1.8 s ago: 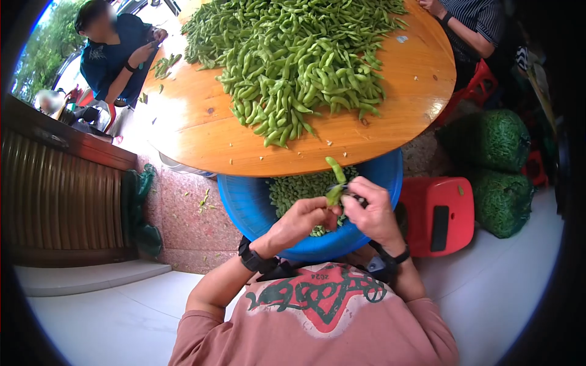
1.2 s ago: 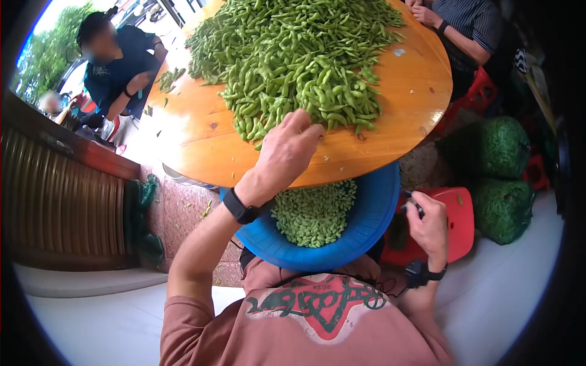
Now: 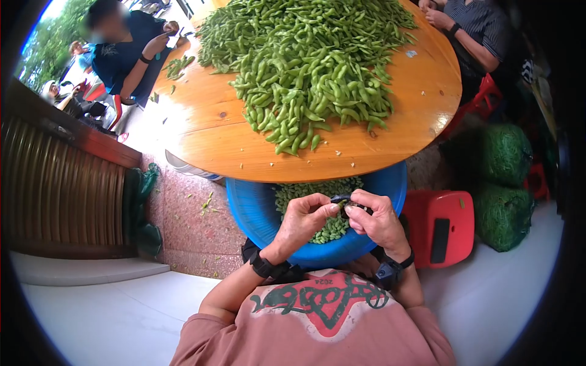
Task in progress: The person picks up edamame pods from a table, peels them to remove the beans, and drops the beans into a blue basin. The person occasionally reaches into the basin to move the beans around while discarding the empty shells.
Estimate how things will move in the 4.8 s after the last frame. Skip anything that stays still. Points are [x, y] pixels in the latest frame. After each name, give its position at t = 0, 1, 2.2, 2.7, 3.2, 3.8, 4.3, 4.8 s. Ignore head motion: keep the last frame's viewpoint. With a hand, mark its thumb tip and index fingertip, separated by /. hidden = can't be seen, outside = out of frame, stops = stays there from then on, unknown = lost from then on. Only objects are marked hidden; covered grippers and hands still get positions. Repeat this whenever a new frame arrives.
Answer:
small black peeling tool: [347, 201] [349, 200] [354, 195] [352, 201] [358, 202] [354, 206] [426, 223] [427, 225]
green edamame pod: [340, 207] [341, 204] [342, 189] [348, 192] [351, 197] [341, 198] [416, 212] [421, 217]
left hand: [336, 205]/[335, 209] [343, 205]/[333, 213] [333, 200]/[338, 206] [340, 205]/[332, 210] [342, 207]/[340, 212] [334, 217]/[336, 212] [308, 141]/[305, 136] [316, 171]/[319, 165]
right hand: [348, 208]/[342, 208] [351, 208]/[348, 212] [356, 200]/[351, 201] [352, 208]/[345, 206] [354, 211]/[348, 212] [352, 209]/[351, 204] [424, 222]/[425, 221] [428, 223]/[428, 222]

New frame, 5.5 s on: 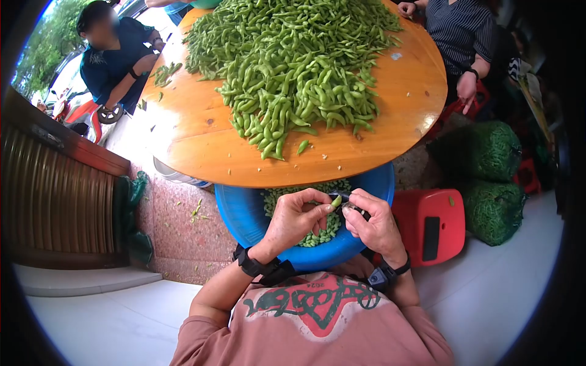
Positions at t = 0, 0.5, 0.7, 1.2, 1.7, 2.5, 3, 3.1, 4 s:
small black peeling tool: [349, 203] [347, 204] [342, 205] [345, 204] [342, 211] [341, 206] [338, 204] [336, 205] [338, 199]
short edamame pod: [336, 202] [337, 209] [334, 210] [327, 211] hidden hidden hidden hidden hidden
left hand: [329, 206]/[330, 206] [334, 211]/[332, 214] [339, 212]/[333, 214] [327, 209]/[330, 213] [325, 209]/[328, 210] [319, 216]/[325, 190] [322, 209]/[325, 190] [321, 208]/[323, 190] [308, 210]/[317, 191]
right hand: [345, 212]/[341, 208] [345, 214]/[340, 212] [341, 213]/[338, 210] [344, 213]/[339, 210] [331, 220]/[337, 208] [334, 216]/[337, 206] [334, 214]/[337, 198] [333, 213]/[335, 198] [331, 209]/[330, 199]

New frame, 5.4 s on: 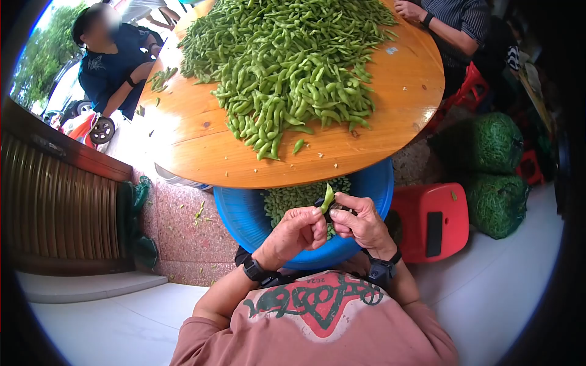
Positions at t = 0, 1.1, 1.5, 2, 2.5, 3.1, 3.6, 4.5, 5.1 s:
small black peeling tool: [335, 206] [333, 209] [336, 213] [330, 211] [422, 201] [338, 190] [333, 203] [332, 202] [419, 186]
small stubby edamame pod: [299, 145] [299, 145] [299, 145] [299, 145] [301, 144] [327, 193] [326, 212] hidden hidden
left hand: [316, 208]/[319, 229] [319, 207]/[321, 221] [322, 216]/[316, 225] [313, 213]/[311, 208] [295, 155]/[294, 148] [322, 196]/[323, 198] [321, 211]/[325, 213] [319, 214]/[320, 218] [275, 150]/[270, 141]
right hand: [333, 213]/[326, 208] [330, 214]/[323, 210] [329, 219]/[322, 213] [326, 212]/[325, 209] [420, 203]/[421, 202] [340, 199]/[332, 197] [339, 212]/[333, 212] [324, 210]/[329, 199] [415, 186]/[417, 183]

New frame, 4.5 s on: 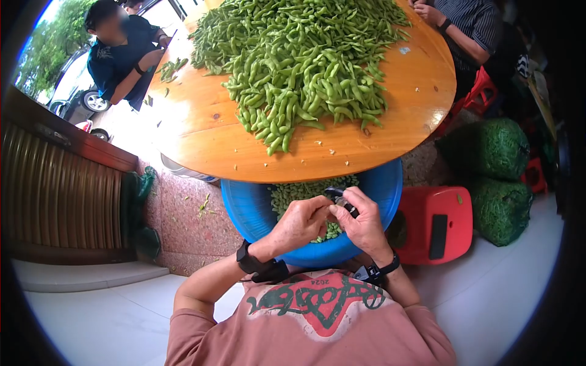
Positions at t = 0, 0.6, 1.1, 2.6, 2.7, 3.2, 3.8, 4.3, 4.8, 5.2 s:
small black peeling tool: [342, 199] [428, 188] [346, 185] [330, 195] [331, 193] [345, 194] [420, 198] [361, 191] [352, 183] [345, 182]
pointed edamame pod: hidden hidden [339, 183] [324, 195] [325, 193] [334, 196] hidden hidden hidden hidden
slim edamame pod: hidden hidden hidden hidden hidden hidden hidden hidden [337, 198] [329, 188]
left hand: [328, 211]/[329, 215] [287, 145]/[282, 135] [330, 187]/[330, 195] [327, 204]/[334, 195] [330, 211]/[331, 199] [329, 206]/[335, 211] [275, 140]/[271, 138] [269, 140]/[266, 136] [334, 194]/[339, 194] [323, 195]/[327, 193]
right hand: [333, 208]/[339, 196] [424, 188]/[426, 185] [346, 195]/[337, 190] [331, 204]/[330, 197] [331, 203]/[329, 195] [346, 197]/[342, 198] [419, 203]/[421, 203] [362, 196]/[359, 188] [342, 185]/[343, 182] [343, 191]/[340, 187]

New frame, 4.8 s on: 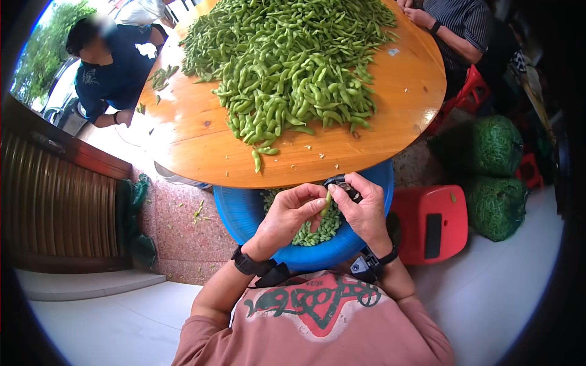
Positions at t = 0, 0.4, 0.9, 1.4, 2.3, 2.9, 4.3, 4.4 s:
small black peeling tool: [342, 186] [335, 185] [333, 199] [334, 205] [319, 199] [328, 202] [327, 195] [327, 195]
slim edamame pod: [327, 201] [319, 192] [323, 195] [330, 206] [312, 198] [315, 200] hidden hidden
green edamame pod: [256, 161] [256, 161] [256, 161] [256, 161] [256, 161] [256, 161] [320, 189] [321, 189]
left hand: [324, 197]/[329, 197] [313, 199]/[317, 197] [318, 201]/[315, 207] [323, 208]/[324, 209] [319, 214]/[319, 203] [316, 204]/[322, 209] [314, 195]/[307, 196] [315, 196]/[307, 197]
right hand: [332, 188]/[333, 186] [333, 195]/[330, 191] [330, 204]/[321, 201] [333, 212]/[327, 213] [318, 210]/[318, 204] [325, 205]/[325, 202] [325, 199]/[316, 199] [326, 199]/[318, 200]

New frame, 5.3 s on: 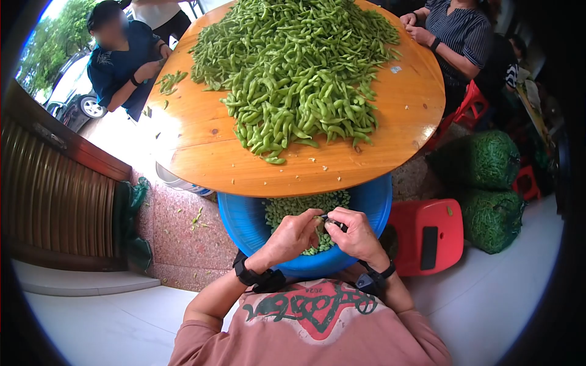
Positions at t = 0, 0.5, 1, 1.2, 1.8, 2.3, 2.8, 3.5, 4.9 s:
small black peeling tool: [331, 221] [324, 210] [390, 206] [440, 209] [437, 205] [328, 184] [336, 192] [334, 214] [339, 207]
green edamame pod: [320, 221] [315, 210] [379, 203] [434, 203] hidden hidden hidden hidden hidden
plump edamame pod: hidden hidden hidden hidden hidden [303, 166] [325, 186] [327, 214] [327, 205]
left hand: [319, 222]/[323, 214] [324, 220]/[329, 204] [324, 231]/[332, 226] [306, 219]/[311, 214] [275, 166]/[273, 160] [300, 172]/[300, 161] [318, 196]/[314, 192] [327, 218]/[329, 210] [323, 218]/[332, 213]
right hand: [328, 225]/[327, 223] [324, 216]/[324, 213] [387, 208]/[383, 210] [436, 206]/[434, 209] [434, 208]/[433, 207] [328, 193]/[319, 185] [330, 196]/[324, 194] [333, 219]/[329, 217] [333, 210]/[332, 208]

